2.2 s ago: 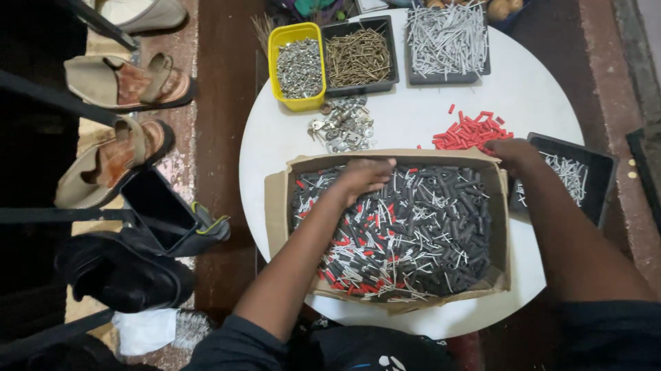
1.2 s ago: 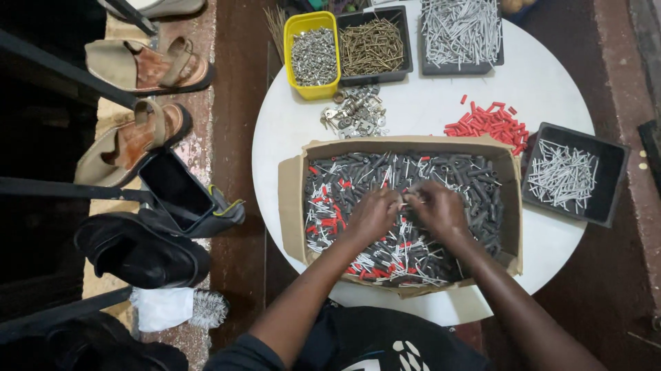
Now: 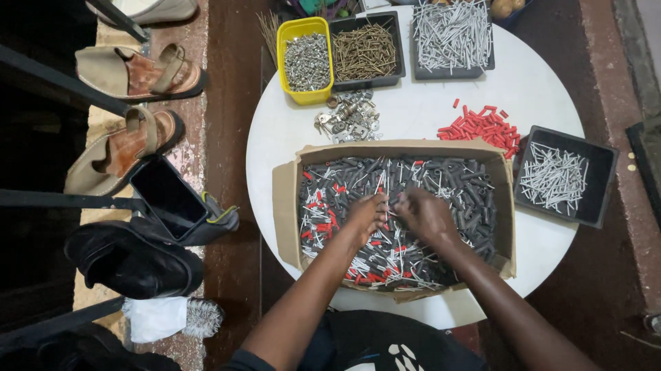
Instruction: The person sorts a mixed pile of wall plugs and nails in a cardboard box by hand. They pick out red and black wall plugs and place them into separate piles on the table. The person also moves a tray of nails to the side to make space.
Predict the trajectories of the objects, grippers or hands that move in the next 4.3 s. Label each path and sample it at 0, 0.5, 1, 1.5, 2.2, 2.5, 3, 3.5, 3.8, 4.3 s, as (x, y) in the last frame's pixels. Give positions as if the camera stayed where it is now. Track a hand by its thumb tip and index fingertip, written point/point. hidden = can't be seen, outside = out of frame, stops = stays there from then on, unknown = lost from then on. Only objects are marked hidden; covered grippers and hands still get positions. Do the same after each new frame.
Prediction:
handful of black wall plugs: hidden (379, 210) (376, 197) (354, 204) hidden hidden hidden hidden hidden hidden
left hand: (386, 196)/(385, 197) (384, 192)/(392, 197) (370, 174)/(397, 173) (353, 190)/(362, 183) (370, 205)/(377, 201) (393, 208)/(393, 207) (400, 208)/(401, 201) (398, 204)/(396, 202) (395, 198)/(393, 197) (396, 220)/(391, 217)
right hand: (396, 212)/(403, 207) (400, 212)/(410, 203) (421, 205)/(426, 197) (403, 212)/(404, 208) (397, 208)/(402, 208) (396, 209)/(404, 205) (422, 173)/(423, 172) (418, 162)/(434, 170) (411, 170)/(422, 178) (418, 177)/(422, 173)

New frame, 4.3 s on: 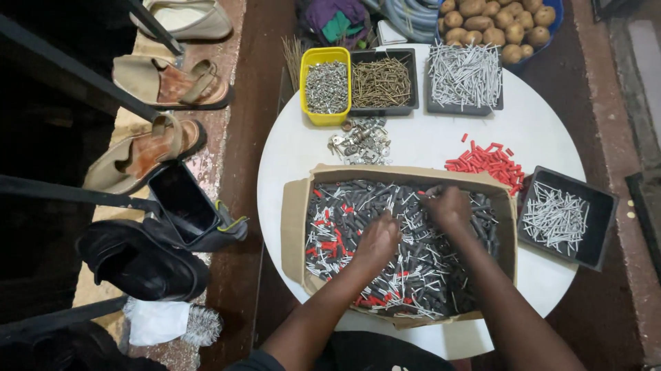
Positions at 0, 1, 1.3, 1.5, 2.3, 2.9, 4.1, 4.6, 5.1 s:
left hand: (399, 241)/(395, 237) (388, 209)/(398, 213) (390, 197)/(403, 208) (385, 200)/(394, 213) (374, 248)/(377, 233) (376, 248)/(373, 243) (381, 205)/(393, 222) (390, 218)/(382, 225) (381, 200)/(383, 209)
right hand: (423, 201)/(426, 197) (415, 197)/(421, 199) (380, 228)/(392, 219) (377, 237)/(379, 219) (389, 251)/(391, 241) (381, 256)/(390, 253) (388, 229)/(389, 217) (387, 241)/(387, 228) (385, 238)/(388, 227)

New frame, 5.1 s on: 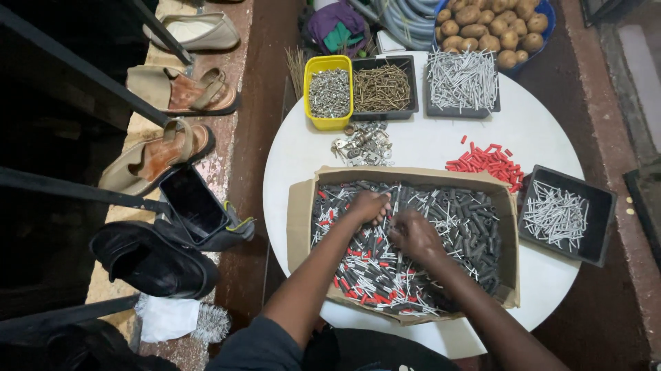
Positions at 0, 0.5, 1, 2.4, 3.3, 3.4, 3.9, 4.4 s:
handful of red wall plugs: hidden hidden (365, 214) hidden hidden hidden (353, 220) (373, 219)
left hand: (386, 198)/(388, 208) (376, 193)/(383, 203) (373, 203)/(382, 196) (373, 223)/(370, 220) (362, 253)/(356, 248) (364, 250)/(352, 241) (358, 213)/(364, 223) (381, 190)/(377, 208)
right hand: (390, 235)/(393, 224) (410, 210)/(418, 206) (390, 245)/(394, 234) (377, 247)/(387, 241) (365, 238)/(367, 236) (362, 242)/(371, 246) (377, 215)/(377, 225) (420, 197)/(421, 184)

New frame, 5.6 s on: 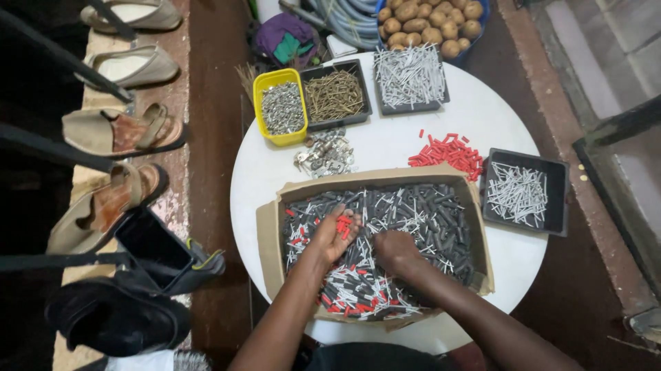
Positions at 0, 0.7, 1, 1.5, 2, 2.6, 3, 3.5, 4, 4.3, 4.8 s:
cardboard box of wall plugs and nails: (380, 248) (380, 248) (380, 248) (380, 248) (375, 242) (382, 242) (386, 233) stops
handful of red wall plugs: (343, 226) (424, 155) (418, 159) hidden hidden hidden hidden hidden hidden hidden hidden
left hand: (344, 205)/(352, 213) (438, 143)/(439, 152) (430, 146)/(427, 153) (438, 148)/(430, 152) (463, 189)/(445, 178) (457, 183)/(440, 202) (420, 206)/(400, 206) (424, 207)/(411, 206) (408, 193)/(395, 191) (403, 215)/(390, 211) (404, 201)/(393, 191)
right hand: (379, 249)/(383, 249) (459, 133)/(452, 136) (445, 132)/(442, 139) (468, 169)/(473, 165) (465, 225)/(466, 202) (483, 270)/(478, 253) (465, 218)/(451, 217) (452, 198)/(439, 201) (477, 191)/(482, 193) (479, 202)/(492, 203) (460, 223)/(472, 209)

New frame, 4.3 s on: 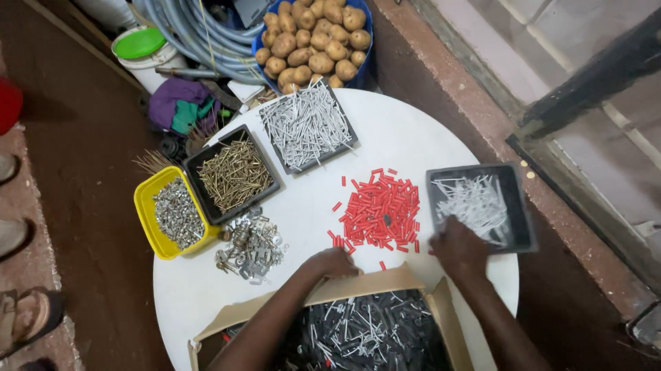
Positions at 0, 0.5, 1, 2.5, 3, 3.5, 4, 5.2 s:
pile of red wall plugs: (380, 211) (380, 211) (380, 207) (362, 192) (360, 198) (359, 201) (360, 195) (354, 200)
left hand: (361, 272)/(348, 268) (354, 263)/(341, 252) (360, 261)/(355, 203) (296, 211)/(297, 197) (282, 214)/(286, 202) (325, 193)/(330, 187) (331, 183)/(336, 178) (239, 261)/(250, 257)
right hand: (432, 240)/(447, 234) (423, 262)/(431, 240) (381, 251)/(409, 190) (383, 134)/(388, 116) (363, 164)/(359, 155) (346, 180)/(341, 160) (364, 178)/(366, 172) (400, 270)/(401, 252)

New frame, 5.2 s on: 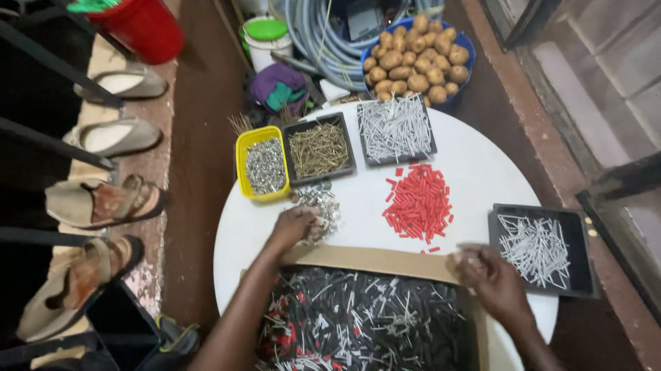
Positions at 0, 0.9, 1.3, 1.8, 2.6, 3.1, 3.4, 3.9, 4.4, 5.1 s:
small handful of red wall plugs: hidden hidden hidden hidden (286, 311) (299, 306) (307, 304) (304, 309) (322, 309) hidden
left hand: (312, 213)/(321, 215) (293, 313)/(290, 297) (289, 284)/(297, 272) (298, 280)/(303, 281) (281, 287)/(296, 292) (294, 306)/(292, 308) (297, 294)/(312, 304) (300, 297)/(309, 299) (326, 304)/(334, 296) (300, 282)/(306, 272)
right hand: (457, 259)/(458, 250) (329, 322)/(331, 316) (328, 331)/(319, 305) (291, 336)/(293, 330) (293, 306)/(297, 295) (300, 345)/(310, 331) (297, 324)/(305, 324) (309, 355)/(309, 345) (334, 298)/(325, 304) (436, 202)/(431, 204)

